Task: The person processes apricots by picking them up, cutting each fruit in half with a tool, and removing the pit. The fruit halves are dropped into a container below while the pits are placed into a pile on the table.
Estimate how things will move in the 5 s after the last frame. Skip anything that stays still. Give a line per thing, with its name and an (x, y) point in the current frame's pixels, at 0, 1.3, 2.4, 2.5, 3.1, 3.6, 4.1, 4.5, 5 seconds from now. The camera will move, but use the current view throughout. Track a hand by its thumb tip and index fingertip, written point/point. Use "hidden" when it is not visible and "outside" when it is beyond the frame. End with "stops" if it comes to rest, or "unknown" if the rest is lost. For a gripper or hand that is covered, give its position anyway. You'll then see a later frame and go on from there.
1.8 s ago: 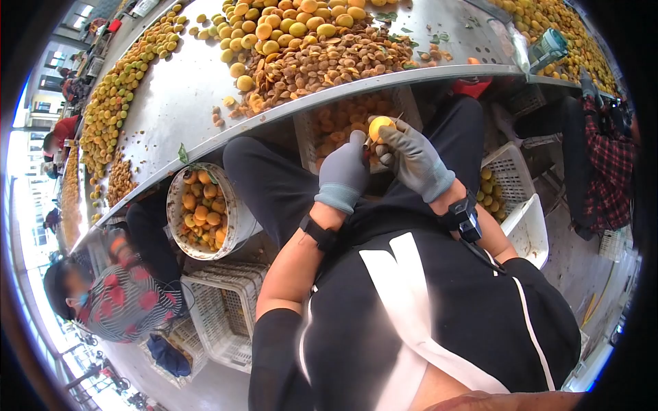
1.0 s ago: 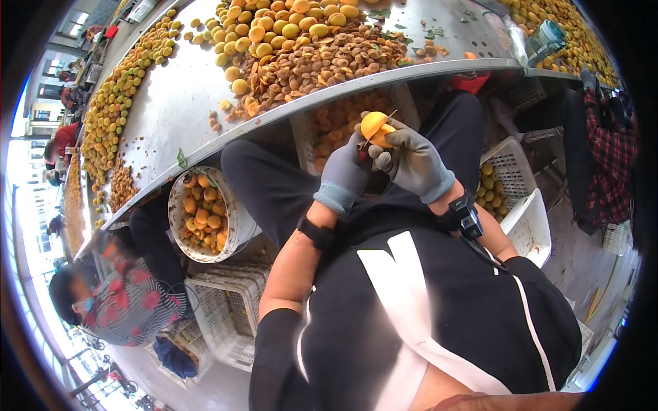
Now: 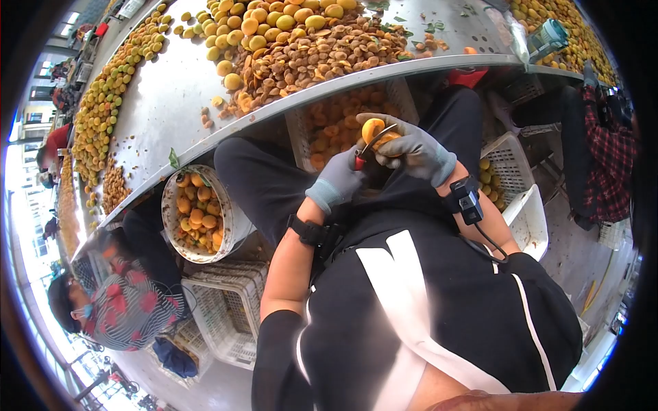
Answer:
red-handled curved knife: (362, 154) (342, 142) (332, 141) (332, 141) (334, 141) (317, 134) (295, 133) (287, 133) (281, 135)
orange apricot: (379, 135) (378, 111) (366, 123) (367, 124) (368, 136) (368, 148) (362, 167) stops
left hand: (366, 172)/(371, 156) (356, 149)/(355, 144) (347, 148)/(348, 142) (347, 148)/(348, 142) (348, 149)/(348, 144) (345, 137)/(348, 130) (319, 124)/(325, 111) (301, 117)/(308, 109) (289, 117)/(303, 109)
right hand: (385, 152)/(362, 120) (378, 98)/(369, 96) (367, 108)/(360, 114) (363, 114)/(359, 116) (372, 104)/(365, 105) (366, 130)/(354, 138) (353, 167)/(345, 162) (364, 149)/(342, 153) (357, 167)/(342, 151)

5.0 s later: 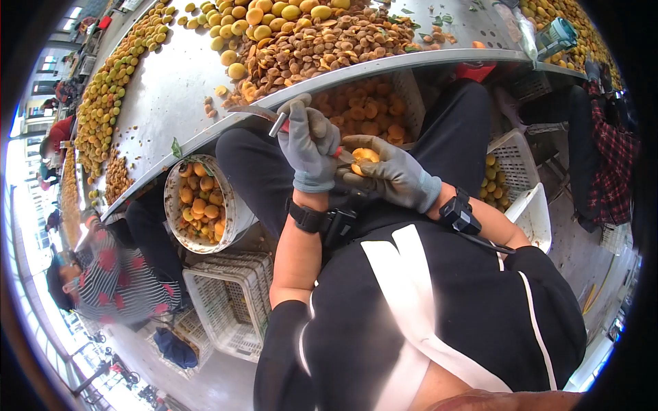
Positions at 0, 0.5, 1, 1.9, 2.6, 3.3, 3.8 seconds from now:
red-handled curved knife: (285, 123) (313, 126) (288, 129) (295, 124) (287, 118) (264, 129) (276, 121)
orange apricot: (365, 160) (366, 161) (365, 161) (368, 160) (366, 150) (358, 119) hidden
left hand: (293, 106)/(307, 98) (338, 107)/(343, 105) (312, 110)/(323, 103) (319, 106)/(329, 101) (294, 98)/(309, 93) (265, 113)/(280, 104) (284, 108)/(297, 104)
right hand: (362, 157)/(347, 141) (361, 166)/(352, 146) (358, 168)/(349, 146) (358, 169)/(354, 149) (353, 162)/(348, 148) (356, 104)/(349, 100) (343, 107)/(336, 115)

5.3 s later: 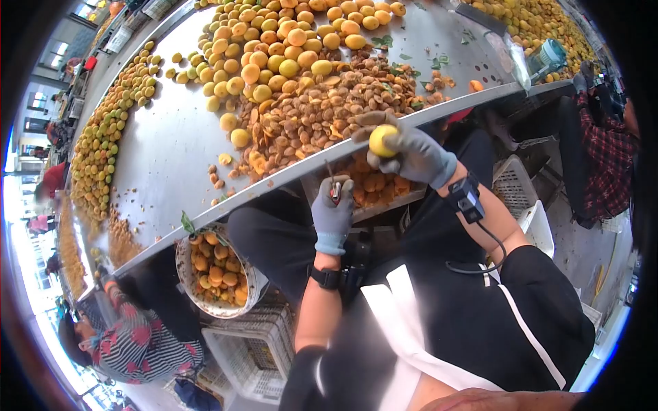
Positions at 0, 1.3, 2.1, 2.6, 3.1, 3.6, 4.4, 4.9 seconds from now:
red-handled curved knife: (334, 189) (397, 214) (380, 213) (336, 241) (304, 256) (264, 281) (231, 286) (329, 261)
yellow-green apricot: (383, 141) (432, 208) (418, 199) (360, 228) (319, 240) (274, 272) (253, 311) (367, 232)
left hand: (349, 183)/(344, 179) (399, 221)/(392, 197) (392, 222)/(381, 201) (338, 249)/(323, 235) (300, 262)/(286, 250) (262, 286)/(244, 283) (237, 289)/(224, 285) (344, 264)/(332, 248)
right hand: (389, 138)/(362, 123) (423, 226)/(416, 192) (414, 213)/(406, 181) (355, 248)/(342, 221) (316, 266)/(305, 232) (272, 291)/(269, 267) (274, 330)/(229, 292) (361, 259)/(350, 220)

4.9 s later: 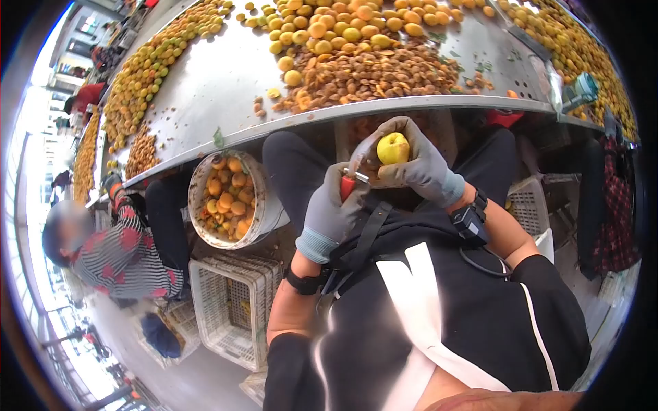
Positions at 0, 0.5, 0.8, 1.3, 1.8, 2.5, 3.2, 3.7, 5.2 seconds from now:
red-handled curved knife: (349, 180) (394, 173) (403, 159) (413, 158) (407, 155) (413, 151) (402, 148) (407, 151) (419, 149)
yellow-green apricot: (393, 149) (433, 152) (441, 146) (444, 136) (437, 135) (430, 135) (423, 132) (423, 135) (438, 141)
left hand: (362, 187)/(355, 169) (400, 183)/(392, 159) (397, 168)/(396, 149) (421, 170)/(409, 153) (411, 168)/(404, 152) (413, 166)/(407, 148) (404, 165)/(395, 149) (404, 167)/(399, 152) (411, 158)/(410, 147)
right hand: (382, 173)/(380, 135) (419, 171)/(419, 137) (423, 157)/(430, 128) (435, 139)/(434, 119) (439, 129)/(433, 121) (433, 120)/(425, 115) (431, 125)/(414, 123) (429, 131)/(415, 134) (440, 142)/(430, 143)

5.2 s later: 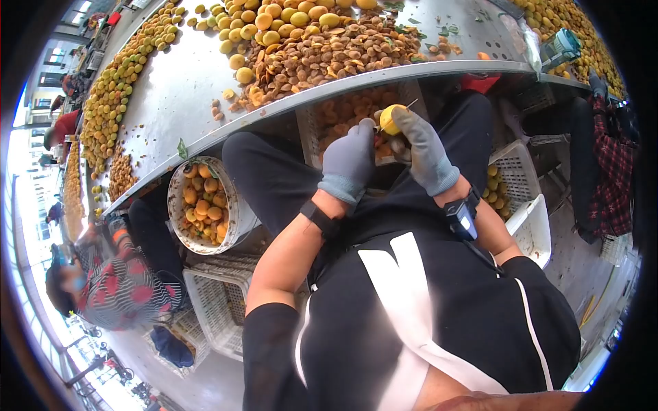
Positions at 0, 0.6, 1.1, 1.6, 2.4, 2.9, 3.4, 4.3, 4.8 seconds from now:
red-handled curved knife: (377, 129) (380, 123) (379, 126) (382, 127) (377, 123) (320, 61) hidden hidden hidden
yellow-green apricot: (393, 119) (399, 113) (396, 118) (396, 118) (402, 106) (412, 85) (390, 94) (393, 121) (405, 139)
left hand: (370, 140)/(367, 128) (374, 135)/(372, 126) (374, 135)/(370, 129) (378, 135)/(371, 131) (372, 140)/(369, 128) (324, 67)/(308, 46) (386, 105)/(361, 61) (407, 144)/(378, 103) (418, 158)/(393, 117)
right hand: (393, 119)/(385, 122) (393, 110)/(387, 110) (400, 110)/(394, 112) (403, 104)/(394, 108) (406, 97)/(397, 102) (426, 67)/(400, 75) (393, 71)/(378, 80) (388, 88)/(367, 95) (392, 139)/(381, 124)

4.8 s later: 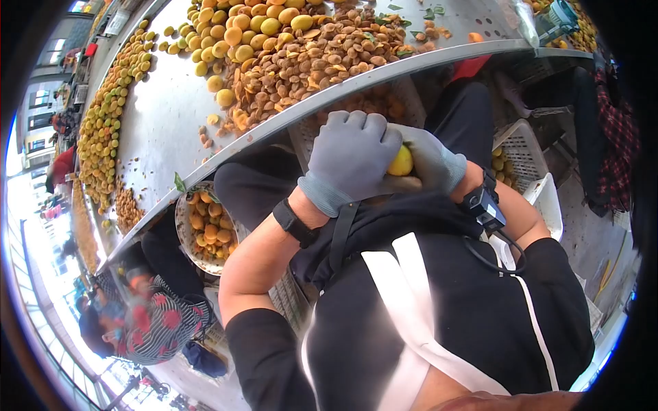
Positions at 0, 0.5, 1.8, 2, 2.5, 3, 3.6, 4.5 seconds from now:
yellow-green apricot: (398, 160) (393, 167) (413, 128) (399, 116) (393, 94) (373, 125) (371, 126) (365, 128)
yellow apricot half: hidden hidden (362, 144) (335, 131) hidden hidden hidden hidden
left hand: (413, 180)/(383, 137) (413, 176)/(384, 155) (332, 117)/(375, 145) (319, 116)/(335, 130) (330, 125)/(329, 149) (331, 128)/(325, 123) (330, 128)/(320, 122) (338, 149)/(334, 121)
right hand: (384, 161)/(370, 145) (385, 153)/(375, 135) (414, 90)/(398, 108) (409, 89)/(378, 98) (400, 89)/(374, 79) (364, 138)/(362, 131) (371, 122)/(371, 115) (357, 108)/(343, 121)

